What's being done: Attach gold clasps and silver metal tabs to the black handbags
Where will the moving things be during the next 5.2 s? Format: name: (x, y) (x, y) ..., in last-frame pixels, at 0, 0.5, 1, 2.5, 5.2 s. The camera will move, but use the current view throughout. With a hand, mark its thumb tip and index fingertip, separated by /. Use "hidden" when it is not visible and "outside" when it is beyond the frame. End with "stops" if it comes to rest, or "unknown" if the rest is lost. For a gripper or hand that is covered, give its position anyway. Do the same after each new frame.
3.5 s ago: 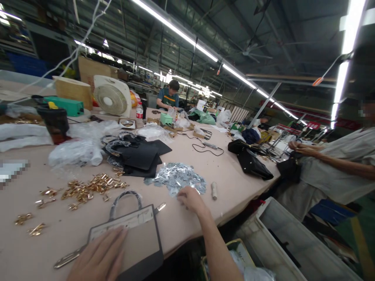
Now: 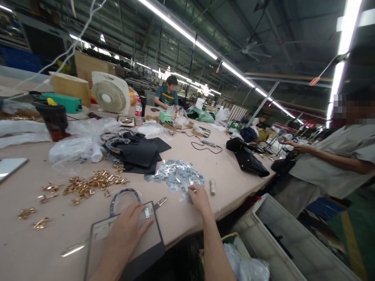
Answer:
silver metal tab: (192, 188) (186, 194) (187, 190) (108, 228) (103, 235)
left hand: (151, 217)/(146, 207) (126, 228)/(130, 211) (107, 242)/(105, 224) (100, 239)/(105, 230) unknown
right hand: (190, 191)/(187, 190) (184, 196)/(184, 198) (184, 192)/(185, 191) (105, 229)/(104, 233) (182, 189)/(183, 188)

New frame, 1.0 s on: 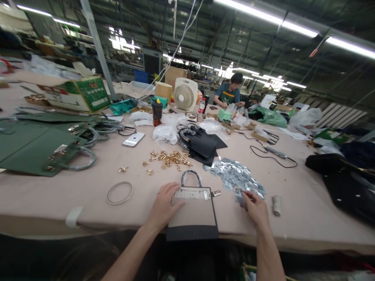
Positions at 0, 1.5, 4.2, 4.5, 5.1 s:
silver metal tab: (243, 193) (180, 191) (176, 194) hidden hidden
silver metal tab: hidden hidden (242, 189) (228, 187) (191, 192)
right hand: (242, 193)/(242, 192) (183, 190)/(181, 193) (240, 189)/(241, 188) (228, 187)/(229, 187) (195, 192)/(194, 194)

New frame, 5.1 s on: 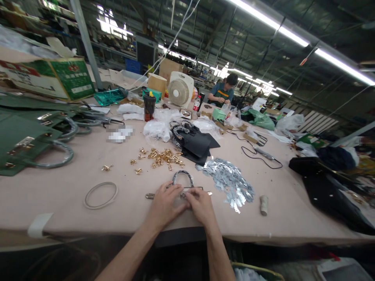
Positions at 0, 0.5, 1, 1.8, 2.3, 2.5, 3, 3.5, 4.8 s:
left hand: (185, 203)/(185, 189) (185, 204)/(183, 190) (185, 206)/(185, 189) (185, 205)/(184, 190) (185, 207)/(184, 190) (184, 207)/(184, 190) (184, 208)/(185, 191) (180, 196)/(185, 192) (181, 195)/(181, 184)
right hand: (188, 194)/(186, 197) (188, 194)/(186, 196) (188, 194)/(183, 191) (188, 198)/(183, 199) (188, 195)/(184, 195) (188, 196)/(184, 196) (189, 195)/(182, 197) (189, 197)/(183, 195) (262, 194)/(273, 196)

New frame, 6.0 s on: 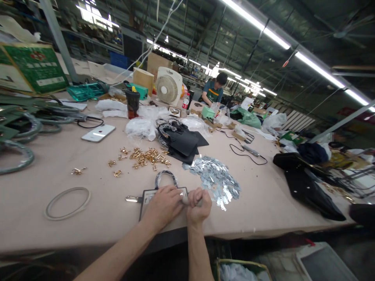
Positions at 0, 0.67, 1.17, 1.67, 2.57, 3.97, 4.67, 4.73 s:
pale cylindrical pressing tool: (193, 201) (187, 191) (187, 183) (189, 187) (189, 192) (176, 192) (178, 200) (178, 200)
left hand: (181, 204)/(184, 198) (179, 203)/(182, 190) (184, 206)/(183, 188) (184, 206)/(184, 188) (171, 203)/(176, 186) (164, 198)/(168, 193) (164, 204)/(169, 197) (164, 204)/(169, 199)
right hand: (207, 191)/(198, 202) (192, 179)/(185, 190) (194, 165)/(190, 176) (196, 173)/(191, 185) (200, 180)/(192, 189) (184, 175)/(177, 186) (188, 187)/(181, 198) (188, 188)/(179, 199)

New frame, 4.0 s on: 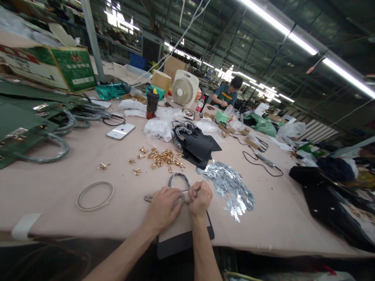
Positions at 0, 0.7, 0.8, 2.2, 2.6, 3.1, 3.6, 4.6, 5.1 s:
pale cylindrical pressing tool: (192, 196) (195, 206) (195, 206) (189, 195) (195, 189) (189, 191) (189, 197) (187, 205) (182, 201)
left hand: (181, 201)/(185, 196) (182, 207)/(186, 201) (182, 208)/(186, 203) (180, 205)/(183, 201) (182, 206)/(183, 204) (181, 204)/(183, 204) (183, 205)/(187, 201) (183, 212)/(187, 204) (181, 212)/(184, 203)
right hand: (203, 181)/(196, 191) (209, 194)/(200, 205) (208, 194)/(199, 205) (195, 181)/(189, 191) (201, 171)/(197, 181) (190, 175)/(187, 186) (195, 181)/(191, 194) (198, 193)/(192, 206) (190, 187)/(186, 199)

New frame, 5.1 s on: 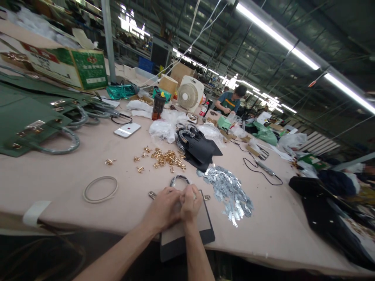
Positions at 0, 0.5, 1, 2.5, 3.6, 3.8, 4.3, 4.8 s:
pale cylindrical pressing tool: (183, 201) (188, 193) (196, 198) (180, 209) (176, 210) (176, 208) (175, 197) (173, 190)
left hand: (181, 212)/(185, 203) (185, 213)/(187, 201) (186, 213)/(186, 203) (165, 205)/(168, 197) (166, 202)/(167, 199) (167, 201)/(168, 198) (164, 204)/(168, 197) (163, 206)/(168, 198)
right hand: (191, 187)/(187, 199) (192, 176)/(187, 187) (199, 185)/(194, 199) (196, 198)/(187, 209) (189, 204)/(178, 213) (187, 201)/(176, 209) (186, 182)/(178, 192) (176, 173)/(172, 184)

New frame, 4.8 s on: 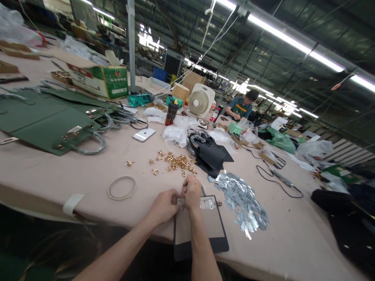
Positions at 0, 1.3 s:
pale cylindrical pressing tool: (186, 193) (198, 222)
left hand: (176, 208)/(180, 201) (182, 202)/(182, 198)
right hand: (189, 176)/(185, 187) (201, 213)/(194, 223)

